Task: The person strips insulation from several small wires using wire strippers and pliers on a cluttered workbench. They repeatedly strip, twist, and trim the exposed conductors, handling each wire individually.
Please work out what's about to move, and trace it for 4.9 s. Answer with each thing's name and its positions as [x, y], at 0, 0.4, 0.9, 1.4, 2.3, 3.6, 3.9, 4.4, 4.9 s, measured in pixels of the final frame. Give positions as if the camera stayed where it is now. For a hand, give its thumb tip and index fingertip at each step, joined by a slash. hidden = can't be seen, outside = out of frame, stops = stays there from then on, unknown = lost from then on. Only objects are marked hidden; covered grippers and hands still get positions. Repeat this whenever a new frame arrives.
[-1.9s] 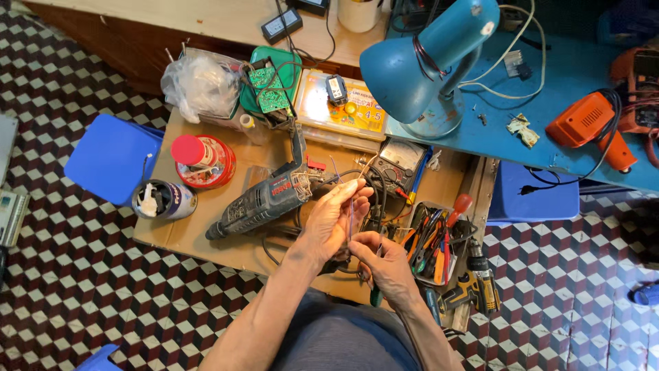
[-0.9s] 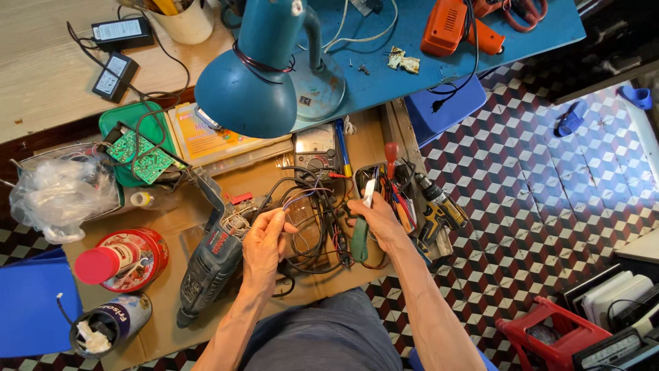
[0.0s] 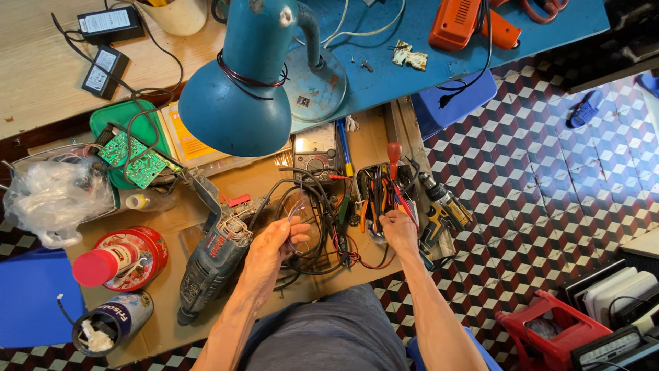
bunch of thin insulated wires: [293, 211] [284, 212] [278, 215] [293, 217] [300, 210] [300, 224] [302, 224] [302, 219] [302, 218]
orange-handled pliers: [371, 209] [371, 209] [371, 209] [375, 207] [330, 256] [319, 249] [318, 249] [320, 242] [320, 241]
left hand: [283, 223]/[299, 219] [279, 229]/[290, 224] [272, 233]/[281, 228] [286, 237]/[295, 230] [284, 232]/[293, 223] [284, 235]/[291, 231] [283, 234]/[293, 234] [279, 227]/[296, 233] [289, 235]/[289, 227]
right hand: [382, 216]/[386, 216] [385, 221]/[388, 216] [376, 223]/[383, 220] [367, 211]/[381, 208] [331, 251]/[327, 239] [315, 256]/[314, 241] [310, 255]/[312, 247] [315, 248]/[317, 241] [322, 247]/[317, 231]

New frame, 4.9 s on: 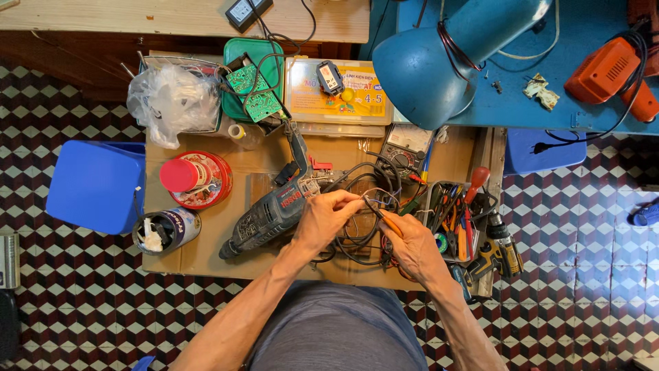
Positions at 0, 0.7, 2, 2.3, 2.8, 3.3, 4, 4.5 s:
bunch of thin insulated wires: [376, 195] [377, 191] [388, 197] [381, 183] [394, 193] [398, 203] [405, 193] [391, 171]
orange-handled pliers: [387, 222] [386, 222] [376, 228] [373, 227] hidden hidden [430, 244] [430, 244]
left hand: [359, 205]/[358, 199] [359, 203]/[359, 197] [375, 204]/[373, 207] [367, 188]/[369, 194] [369, 212]/[374, 206] [380, 222]/[385, 220] [393, 214]/[397, 212] [380, 189]/[384, 191]
right hand: [384, 228]/[381, 212] [383, 229]/[380, 214] [367, 228]/[384, 235] [372, 230]/[384, 233] [410, 231]/[409, 224] [406, 210]/[399, 205] [404, 194]/[398, 197] [394, 180]/[386, 182]

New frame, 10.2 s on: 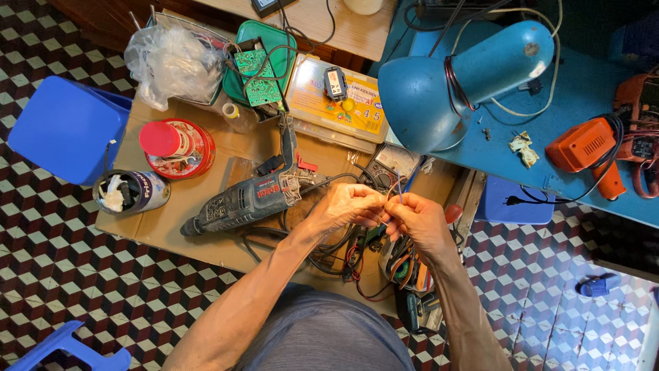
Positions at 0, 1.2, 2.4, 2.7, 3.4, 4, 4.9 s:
bunch of thin insulated wires: [393, 192] [387, 205] [389, 193] [392, 190] [392, 187] [410, 179] [415, 181]
left hand: [376, 196]/[381, 204] [370, 202]/[376, 203] [374, 217]/[381, 207] [376, 212]/[378, 201] [373, 190]/[382, 193] [381, 188]/[392, 194] [391, 192]/[389, 194]
right hand: [391, 204]/[387, 207] [398, 205]/[397, 207] [391, 202]/[384, 205] [391, 199]/[383, 200] [410, 179]/[390, 174] [403, 177]/[395, 179] [401, 181]/[392, 181]

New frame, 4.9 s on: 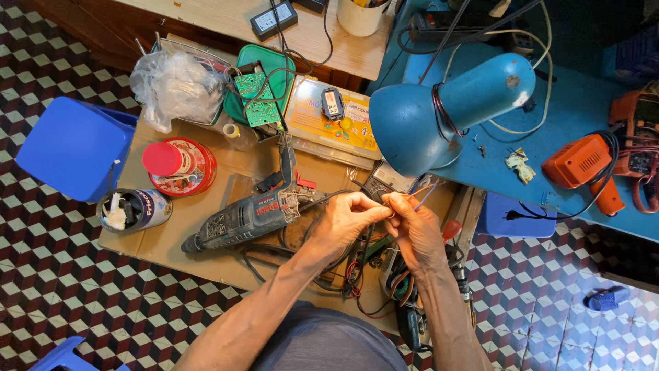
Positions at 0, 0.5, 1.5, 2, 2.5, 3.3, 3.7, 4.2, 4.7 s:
bunch of thin insulated wires: [410, 199] [409, 200] [393, 221] [379, 213] [376, 216] [369, 228] [369, 235] [364, 233] [362, 237]
left hand: [386, 211]/[385, 212] [382, 207]/[379, 192] [369, 191]/[368, 191] [366, 195]/[368, 194] [360, 209]/[364, 211] [362, 217]/[366, 216] [365, 218]/[371, 215] [361, 216]/[371, 214] [363, 220]/[378, 211]
right hand: [397, 199]/[388, 198] [392, 198]/[387, 198] [379, 216]/[369, 212] [402, 222]/[394, 226] [406, 215]/[396, 218] [378, 227]/[372, 228] [372, 228]/[362, 227] [371, 227]/[364, 227] [377, 226]/[370, 227]

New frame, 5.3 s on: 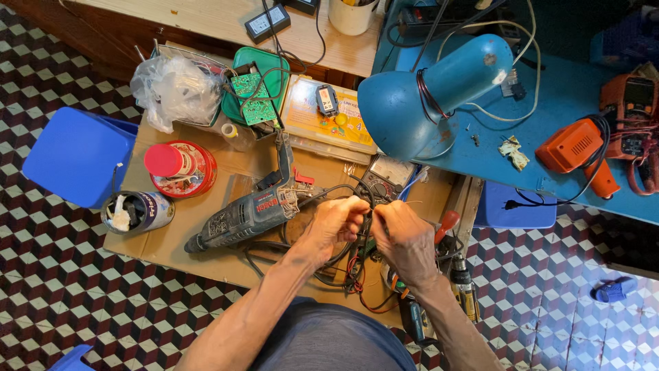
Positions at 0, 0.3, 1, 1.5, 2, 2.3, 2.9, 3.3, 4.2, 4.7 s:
bunch of thin insulated wires: [372, 209] [369, 212] [381, 212] [373, 219] [379, 214] [369, 212] [386, 227] [389, 218] [459, 198] [401, 239]
left hand: [365, 202]/[365, 211] [351, 209]/[361, 186] [364, 215]/[366, 227] [359, 230]/[373, 214] [358, 227]/[355, 239] [361, 221]/[367, 235] [374, 241]/[369, 244] [379, 245]/[369, 257] [383, 277]/[386, 287] [377, 253]/[383, 263]
right hand: [375, 216]/[379, 211] [376, 222]/[378, 222] [375, 229]/[377, 220] [378, 231]/[375, 230] [376, 233]/[378, 224] [386, 225]/[390, 211] [392, 207]/[384, 219] [394, 205]/[384, 218] [452, 197]/[443, 205] [425, 234]/[418, 236]

